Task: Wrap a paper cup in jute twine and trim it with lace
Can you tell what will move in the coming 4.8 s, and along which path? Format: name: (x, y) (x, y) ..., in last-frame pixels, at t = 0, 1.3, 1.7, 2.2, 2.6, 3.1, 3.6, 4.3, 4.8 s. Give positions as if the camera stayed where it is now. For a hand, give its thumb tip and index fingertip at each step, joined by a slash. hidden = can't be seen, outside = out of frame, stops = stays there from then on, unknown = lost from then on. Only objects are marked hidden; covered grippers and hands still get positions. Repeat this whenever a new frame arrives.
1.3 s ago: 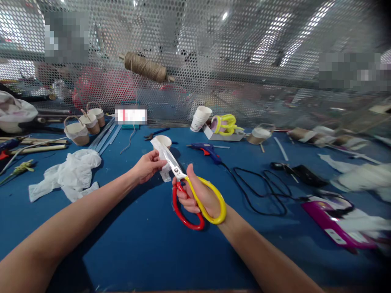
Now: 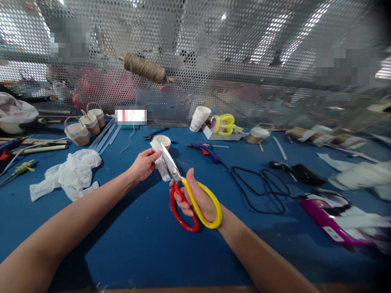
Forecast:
left hand: (164, 151)/(163, 152) (169, 158)/(169, 152) (163, 147)/(166, 152) (165, 148)/(167, 152) (167, 150)/(169, 154) (170, 153)/(172, 156) (170, 153)/(170, 158) (165, 144)/(165, 154) (162, 144)/(162, 156)
right hand: (187, 164)/(171, 185) (190, 164)/(175, 186) (189, 166)/(174, 187) (195, 168)/(173, 185) (198, 165)/(174, 187) (199, 165)/(177, 187) (200, 171)/(178, 186) (194, 173)/(174, 186) (196, 174)/(175, 186)

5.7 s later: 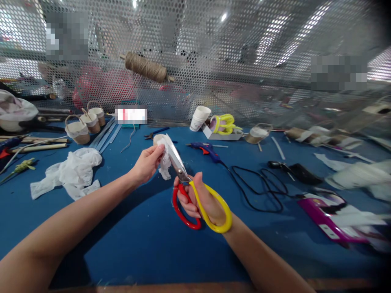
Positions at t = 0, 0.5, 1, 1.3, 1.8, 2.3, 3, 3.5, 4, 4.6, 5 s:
red and yellow handled scissors: (189, 185) (190, 186) (191, 186) (203, 184) (214, 191) (220, 195) stops
white lace strip: (165, 163) (165, 164) (166, 165) (167, 165) (163, 163) (151, 177) (125, 173) (111, 189) (144, 172) (161, 187) (167, 190)
small white lace piece: hidden hidden hidden hidden hidden hidden (158, 164) (135, 170) (106, 179) stops
twine-wrapped paper cup: (159, 142) (159, 142) (159, 142) (159, 142) (159, 142) (159, 142) (159, 142) (159, 142) (159, 142) (160, 147) (173, 159)
left hand: (166, 144)/(167, 152) (167, 147)/(165, 157) (170, 151)/(169, 159) (168, 148)/(171, 156) (166, 145)/(168, 146) (145, 144)/(150, 146) (125, 143)/(124, 141) (125, 142)/(125, 136) (133, 156)/(134, 154) (159, 189)/(162, 181) (164, 183)/(162, 163)
right hand: (198, 170)/(177, 185) (194, 171)/(177, 186) (196, 170)/(177, 185) (193, 168)/(188, 176) (217, 194)/(214, 186) (155, 173)/(154, 176) (157, 149)/(156, 154) (120, 151)/(122, 162) (155, 183)/(160, 188) (164, 151)/(162, 148) (176, 162)/(178, 162)

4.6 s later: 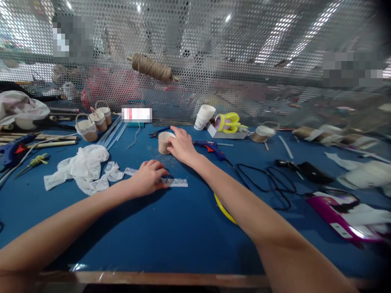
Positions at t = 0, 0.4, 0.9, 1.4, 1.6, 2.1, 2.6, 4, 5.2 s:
twine-wrapped paper cup: (166, 143) (179, 153) (162, 169) (159, 170) (157, 172) (154, 170) stops
blue hot glue gun: (211, 147) (211, 146) (211, 145) (210, 137) (209, 157) (208, 181) (208, 183) (207, 180) (208, 178)
left hand: (165, 185)/(167, 177) (170, 178)/(168, 159) (166, 179)/(159, 167) (158, 170)/(155, 162) (154, 167)/(154, 163) (153, 163)/(151, 161) (152, 162)/(150, 161) (153, 163)/(151, 162) (150, 165)/(150, 160)
right hand: (170, 149)/(167, 145) (182, 157)/(184, 157) (205, 145)/(208, 142) (207, 150)/(207, 146) (200, 168)/(199, 167) (196, 190)/(193, 192) (210, 190)/(190, 193) (193, 187)/(192, 189) (195, 186)/(205, 195)

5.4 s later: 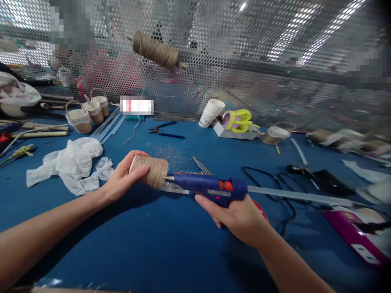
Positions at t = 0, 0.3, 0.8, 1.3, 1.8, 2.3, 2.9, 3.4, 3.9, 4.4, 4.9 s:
blue hot glue gun: (212, 187) (214, 182) (215, 184) (215, 180) (211, 188) (218, 178) (219, 179) (218, 181) (218, 183) (222, 181) (222, 178)
left hand: (146, 166)/(147, 159) (147, 168)/(148, 159) (146, 168)/(147, 158) (148, 170)/(149, 159) (147, 164)/(147, 161) (149, 175)/(150, 162) (149, 176)/(149, 161) (149, 175)/(149, 160) (148, 176)/(148, 160) (148, 174)/(148, 159) (148, 178)/(150, 161)
right hand: (197, 196)/(211, 209) (198, 191)/(212, 207) (197, 192)/(214, 210) (198, 189)/(215, 211) (195, 197)/(209, 210) (199, 187)/(213, 206) (200, 188)/(219, 212) (199, 190)/(218, 212) (200, 192)/(220, 215) (202, 191)/(221, 214) (203, 187)/(224, 214)

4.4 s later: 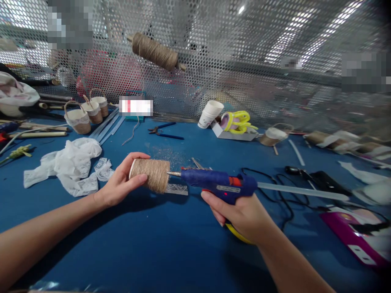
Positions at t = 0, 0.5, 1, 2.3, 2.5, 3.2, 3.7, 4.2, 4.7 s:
right hand: (200, 192)/(219, 215) (202, 188)/(222, 215) (200, 190)/(217, 211) (195, 194)/(212, 213) (198, 192)/(214, 215) (203, 189)/(206, 201) (204, 188)/(219, 208) (203, 190)/(223, 215) (201, 190)/(207, 204)

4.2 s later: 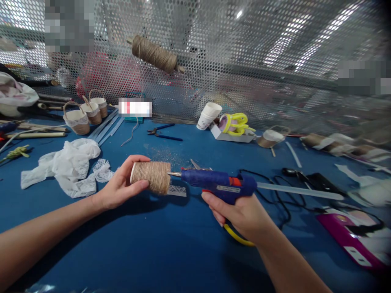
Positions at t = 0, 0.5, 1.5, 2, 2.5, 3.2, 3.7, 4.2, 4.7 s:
white lace strip: (175, 190) (175, 190) (175, 190) (175, 190) (175, 190) (175, 190) (156, 194) (172, 199) (149, 210)
twine-wrapped paper cup: (152, 177) (152, 178) (152, 176) (153, 178) (148, 165) (158, 159) (153, 162) stops
blue hot glue gun: (219, 182) (216, 181) (215, 181) (217, 180) (224, 168) (210, 150) (202, 158) (208, 161) (208, 161)
left hand: (148, 181)/(147, 163) (149, 182)/(148, 164) (149, 184)/(148, 164) (150, 186)/(149, 165) (147, 168)/(140, 157) (159, 169)/(152, 152) (144, 182)/(142, 174) (164, 191)/(161, 192) (154, 199)/(149, 201)
right hand: (201, 192)/(220, 216) (199, 191)/(205, 205) (198, 191)/(207, 209) (200, 187)/(205, 202) (208, 179)/(204, 186) (208, 154)/(209, 152) (200, 165)/(200, 164) (179, 190)/(169, 180) (162, 194)/(158, 191)

